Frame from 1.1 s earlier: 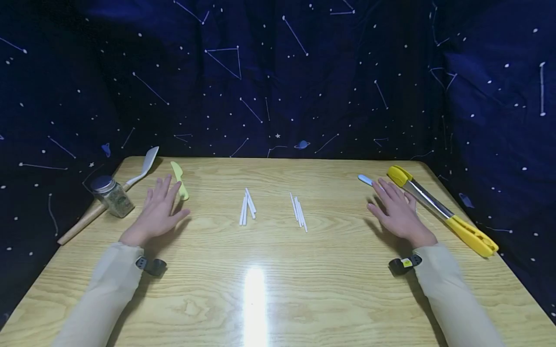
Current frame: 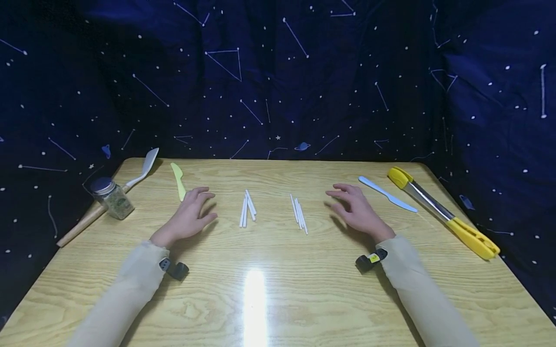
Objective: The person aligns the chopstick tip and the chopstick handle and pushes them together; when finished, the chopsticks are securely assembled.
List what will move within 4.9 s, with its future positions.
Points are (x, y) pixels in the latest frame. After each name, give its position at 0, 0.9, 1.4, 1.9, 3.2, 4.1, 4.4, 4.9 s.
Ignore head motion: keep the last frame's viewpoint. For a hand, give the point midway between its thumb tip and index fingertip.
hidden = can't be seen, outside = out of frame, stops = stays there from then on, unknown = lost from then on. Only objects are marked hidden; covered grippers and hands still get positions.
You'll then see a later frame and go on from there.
white chopstick handle: (242, 212) (242, 212) (242, 212) (242, 212) (231, 205) (232, 196) (243, 198) (254, 204)
white chopstick tip: (294, 207) (294, 207) (294, 209) (294, 215) (304, 202) (308, 200) (308, 200) (304, 201)
left hand: (221, 204) (239, 218) (244, 219) (243, 220) (226, 212) (226, 204) (234, 205) (245, 212)
right hand: (335, 199) (306, 208) (301, 211) (301, 212) (311, 204) (315, 202) (314, 202) (309, 202)

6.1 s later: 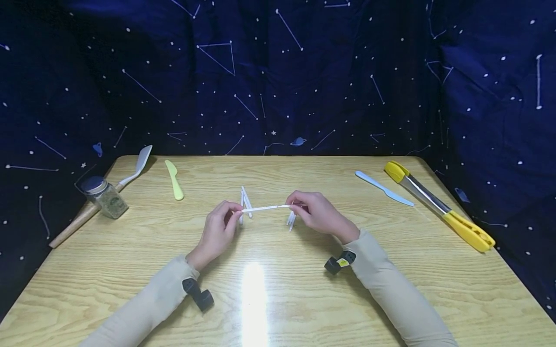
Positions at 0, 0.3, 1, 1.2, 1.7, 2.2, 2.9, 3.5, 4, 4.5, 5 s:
white chopstick handle: (259, 209) (259, 209) (260, 212) (260, 213) (261, 215) (261, 216) (263, 227) (259, 259) (259, 272) (256, 267) (241, 247)
white chopstick tip: (288, 206) (287, 206) (286, 208) (284, 209) (284, 210) (285, 211) (284, 218) (278, 236) (278, 243) (278, 233) (259, 209)
left hand: (248, 211) (249, 211) (252, 215) (252, 216) (254, 219) (255, 221) (263, 231) (274, 248) (277, 255) (273, 250) (256, 228)
right hand: (295, 207) (295, 208) (296, 209) (296, 210) (296, 210) (297, 211) (295, 216) (286, 233) (283, 243) (283, 218) (290, 214)

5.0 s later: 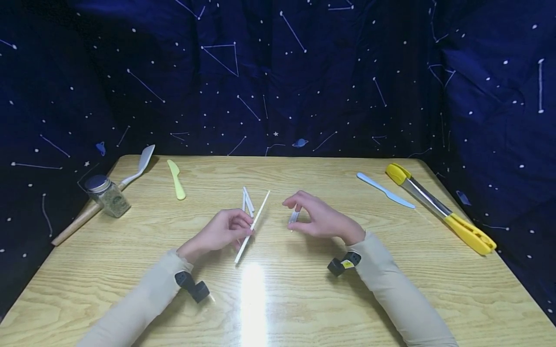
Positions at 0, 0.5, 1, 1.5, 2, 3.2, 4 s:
white chopstick handle: (243, 247) (222, 227) (215, 220) (224, 212) (217, 217) (206, 220) hidden
white chopstick tip: (261, 209) (229, 192) (211, 187) (195, 193) (200, 192) (206, 191) (207, 192)
left hand: (258, 228) (233, 209) (222, 203) (221, 204) (221, 205) (220, 200) (247, 216)

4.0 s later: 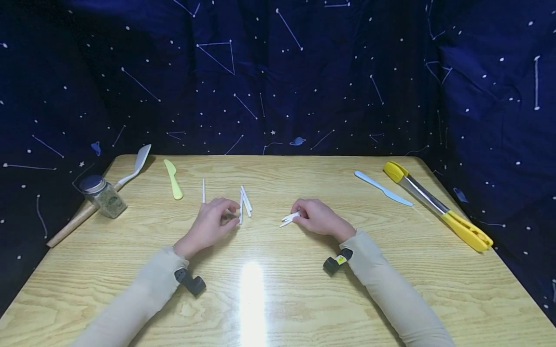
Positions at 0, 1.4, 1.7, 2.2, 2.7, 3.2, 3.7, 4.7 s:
white chopstick handle: (242, 208) (238, 212) (239, 211) (239, 202) (250, 206) (260, 215) (260, 213) (258, 218)
white chopstick tip: (290, 216) (294, 217) (293, 216) (293, 214) (292, 207) (291, 203) (287, 206) (286, 210)
left hand: (245, 215) (242, 219) (240, 219) (239, 213) (246, 216) (256, 220) stops
right hand: (299, 217) (301, 218) (300, 217) (299, 216) (298, 209) (296, 204) (292, 208) (293, 210)

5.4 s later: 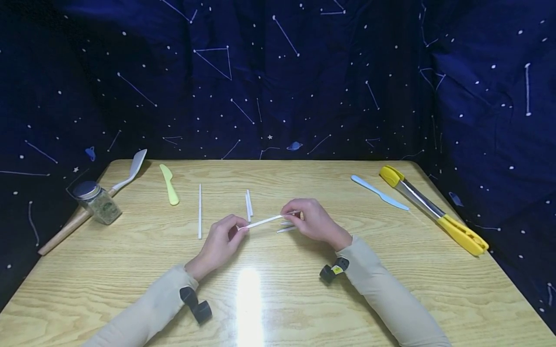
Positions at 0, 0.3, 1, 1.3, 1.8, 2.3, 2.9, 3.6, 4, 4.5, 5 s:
white chopstick handle: (255, 225) (255, 224) (256, 227) (258, 238) (255, 262) (256, 256) (235, 228) (217, 215) (215, 218) (213, 219) (208, 222)
white chopstick tip: (281, 216) (280, 216) (281, 217) (279, 222) (275, 232) (269, 216) (237, 188) (214, 181) (210, 183) (210, 189) (210, 190)
left hand: (254, 228) (255, 228) (257, 232) (265, 240) (270, 243) (268, 238) (243, 215) (223, 206) (222, 207) (220, 210) (217, 212)
right hand: (290, 216) (289, 216) (289, 217) (288, 220) (282, 230) (284, 207) (294, 218) (298, 225) stops

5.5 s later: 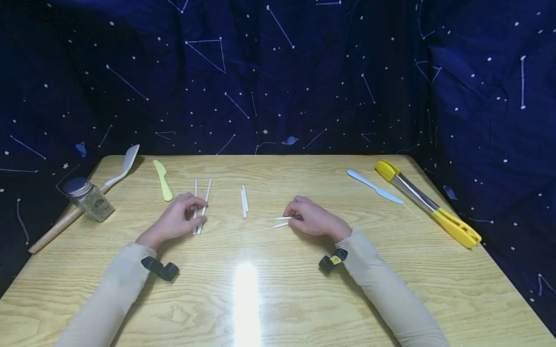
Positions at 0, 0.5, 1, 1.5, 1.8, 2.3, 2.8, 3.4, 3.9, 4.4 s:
white chopstick handle: (243, 203) (243, 203) (243, 203) (243, 203) (243, 203) (244, 203) (244, 206) (241, 214) (238, 218) (239, 220)
left hand: (213, 212) (213, 213) (214, 212) (235, 218) (245, 224) (248, 224) (250, 224) (249, 231) (247, 226) (241, 223)

